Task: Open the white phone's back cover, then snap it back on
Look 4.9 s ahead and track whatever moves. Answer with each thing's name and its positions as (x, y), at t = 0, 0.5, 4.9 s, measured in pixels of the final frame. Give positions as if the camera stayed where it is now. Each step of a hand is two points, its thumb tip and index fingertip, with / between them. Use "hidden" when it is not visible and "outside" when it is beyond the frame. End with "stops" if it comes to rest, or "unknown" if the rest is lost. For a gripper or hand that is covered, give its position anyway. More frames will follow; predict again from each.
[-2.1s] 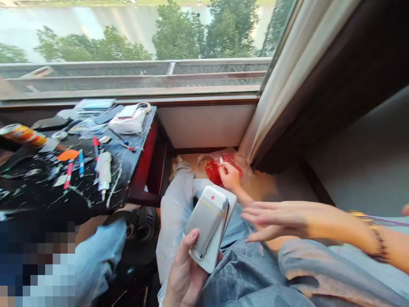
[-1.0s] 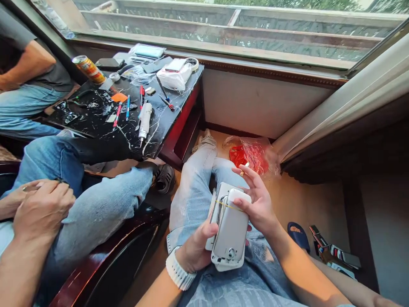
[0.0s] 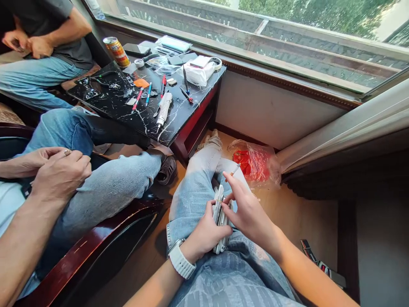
stack of phones: (219, 218) (223, 221) (181, 190)
white phone with removable silver back: (222, 222) (226, 223) (197, 192)
silver phone back cover: (224, 222) (226, 220) (161, 189)
lit cigarette: (234, 171) (245, 158) (233, 167)
yellow rubber band: (219, 203) (229, 201) hidden
left hand: (232, 230)/(223, 205) (233, 239)/(225, 202) (186, 198)/(205, 184)
right hand: (227, 201)/(222, 173) (238, 192)/(235, 163) (224, 209)/(229, 168)

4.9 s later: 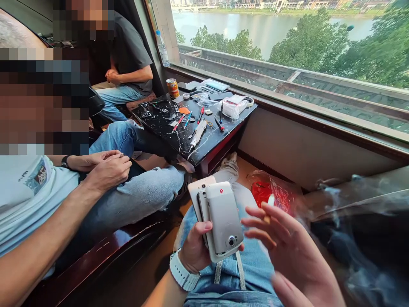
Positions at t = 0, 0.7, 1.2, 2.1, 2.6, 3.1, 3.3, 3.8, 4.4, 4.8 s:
stack of phones: (206, 213) (212, 218) (208, 217) (201, 217) (205, 214) (206, 219) (209, 221) (212, 222) stops
white phone with removable silver back: (221, 220) (226, 229) (226, 228) (222, 228) (223, 229) (227, 236) (228, 235) (232, 237) stops
silver phone back cover: (224, 218) (247, 234) hidden (258, 232) (256, 262) (265, 269) stops
beige phone battery: hidden hidden (227, 226) (223, 230) (224, 229) (227, 237) (229, 236) (234, 236) (238, 239) (237, 238)
lit cigarette: (270, 205) (262, 202) (268, 200) (284, 217) (279, 243) (281, 233) (281, 220) (275, 211) (271, 213) (268, 211)
left hand: (211, 224)/(230, 214) (232, 233)/(235, 216) (217, 225)/(235, 220) (208, 225)/(229, 215) (209, 221)/(232, 211) (212, 228)/(233, 219) (215, 228)/(236, 220) (222, 228)/(241, 226) (227, 232)/(239, 228) (228, 233)/(240, 230)
right hand: (257, 251)/(265, 205) (232, 240)/(253, 198) (246, 233)/(261, 196) (254, 243)/(272, 210) (256, 281)/(267, 238) (254, 257)/(268, 225) (252, 249)/(272, 216) (246, 249)/(266, 210) (247, 250)/(257, 214) (246, 249)/(253, 214)

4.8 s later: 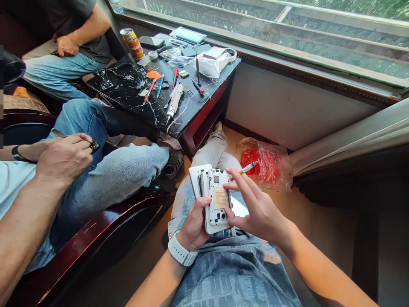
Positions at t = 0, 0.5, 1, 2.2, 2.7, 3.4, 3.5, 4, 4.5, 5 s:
stack of phones: (199, 189) (198, 190) (199, 192) (204, 193) (205, 191) (212, 193) (211, 193) (203, 194) (199, 193) (199, 197)
white phone with removable silver back: (219, 199) (217, 198) (218, 200) (223, 203) (222, 200) (230, 202) (229, 202) (222, 203) (217, 205) (215, 206)
beige phone battery: (220, 198) (219, 197) (221, 195) (277, 175) (279, 230) stops
lit cigarette: (247, 168) (245, 168) (244, 166) (309, 170) (301, 234) (314, 235) (308, 223) (272, 184) (257, 192) (256, 190)
left hand: (212, 195)/(225, 191) (210, 196)/(224, 194) (209, 195)/(223, 194) (211, 203)/(232, 203) (212, 200)/(225, 191) (220, 202)/(235, 194) (220, 201)/(235, 194) (213, 206)/(228, 193) (206, 214)/(225, 197) (202, 208)/(223, 196)
right hand: (229, 206)/(231, 173) (229, 204)/(229, 172) (230, 202)/(230, 168) (281, 178)/(298, 166) (283, 222)/(289, 225) (293, 226)/(302, 226) (289, 218)/(299, 217) (256, 198)/(264, 182) (241, 227)/(247, 191) (243, 224)/(247, 189)

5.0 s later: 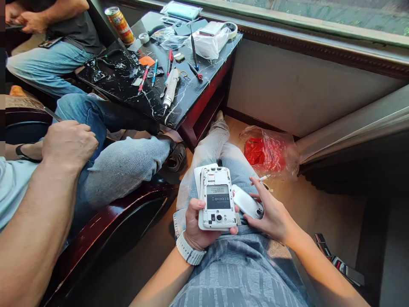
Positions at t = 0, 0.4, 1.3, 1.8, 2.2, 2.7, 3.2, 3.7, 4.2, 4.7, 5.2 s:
white phone with removable silver back: (218, 198) (216, 196) (218, 194) (215, 195) (216, 194) (213, 191) (213, 189) (213, 189) (215, 199) (219, 206) (221, 205)
silver phone back cover: (247, 203) (248, 200) (223, 187) (216, 193) (215, 195) (214, 195) (215, 194) (215, 193) (216, 202) (219, 209) (217, 207)
lit cigarette: (261, 180) (271, 176) (268, 174) (258, 174) (254, 173) (254, 166) (253, 166) (252, 166) (257, 160) (249, 158) (250, 157)
left hand: (204, 201)/(226, 187) (207, 206)/(222, 184) (220, 206)/(228, 187) (214, 198)/(224, 187) (214, 194)/(223, 186) (210, 191)/(216, 179) (209, 189)/(219, 177) (209, 189)/(218, 178) (208, 200)/(225, 189) (206, 195)/(234, 197) (207, 194)/(230, 195)
right hand: (247, 214)/(251, 179) (249, 208)/(259, 173) (221, 203)/(256, 167) (217, 208)/(244, 169) (212, 215)/(240, 170) (227, 197)/(244, 163) (228, 196)/(244, 164) (226, 200)/(241, 165) (230, 208)/(247, 158) (226, 213)/(236, 162) (225, 208)/(242, 154)

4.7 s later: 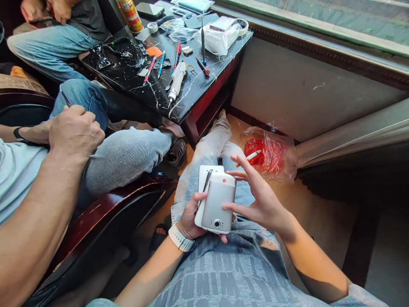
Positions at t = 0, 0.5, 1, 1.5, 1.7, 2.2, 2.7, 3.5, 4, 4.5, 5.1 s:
stack of phones: (204, 189) (204, 189) (202, 190) (200, 190) (200, 194) (204, 210) (207, 204) (203, 199) (199, 185) (202, 182) (206, 181)
white phone with removable silver back: (218, 201) (219, 200) (218, 200) (216, 204) (216, 206) (220, 230) (219, 223) (223, 230) (281, 172) (269, 189) hidden
silver phone back cover: (219, 202) (219, 199) (218, 200) (216, 205) (217, 207) (221, 231) (221, 225) (223, 230) (281, 171) (269, 189) hidden
white Huawei phone: hidden hidden hidden hidden hidden (214, 216) (215, 211) (215, 203) (211, 199) (216, 196) (223, 194)
lit cigarette: (251, 156) (252, 154) (249, 158) (247, 163) (249, 164) (245, 175) (245, 167) (250, 174) (321, 169) (298, 190) (315, 163)
left hand: (206, 190)/(233, 194) (206, 188)/(229, 191) (205, 190)/(227, 191) (208, 198)/(226, 194) (216, 209)/(226, 198) (225, 240)/(229, 223) (226, 234)/(222, 207) (220, 217)/(223, 201) (204, 194)/(220, 189) (211, 191)/(223, 185) (217, 191)/(230, 186)
right hand: (224, 207)/(238, 158) (223, 203)/(245, 151) (223, 205)/(242, 156) (222, 210)/(236, 163) (222, 212)/(239, 164) (234, 207)/(240, 170) (225, 208)/(236, 164) (236, 205)/(239, 173) (290, 172)/(308, 163) (280, 183)/(287, 184) (288, 165)/(303, 156)

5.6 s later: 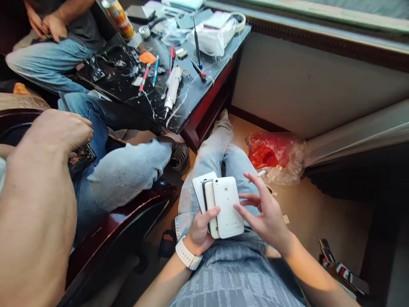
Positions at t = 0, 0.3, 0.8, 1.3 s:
stack of phones: (206, 198) (211, 183) (195, 107) (180, 95)
white Huawei phone: (228, 207) (239, 189) (272, 171) (265, 165)
lit cigarette: (259, 175) (280, 162) (324, 152) (316, 145)
left hand: (221, 208)/(226, 196) (223, 183)/(221, 175) (199, 103)/(196, 102) (174, 91)/(171, 95)
right hand: (238, 206)/(249, 176) (246, 188)/(275, 157) (280, 169)/(320, 142) (273, 163)/(308, 137)

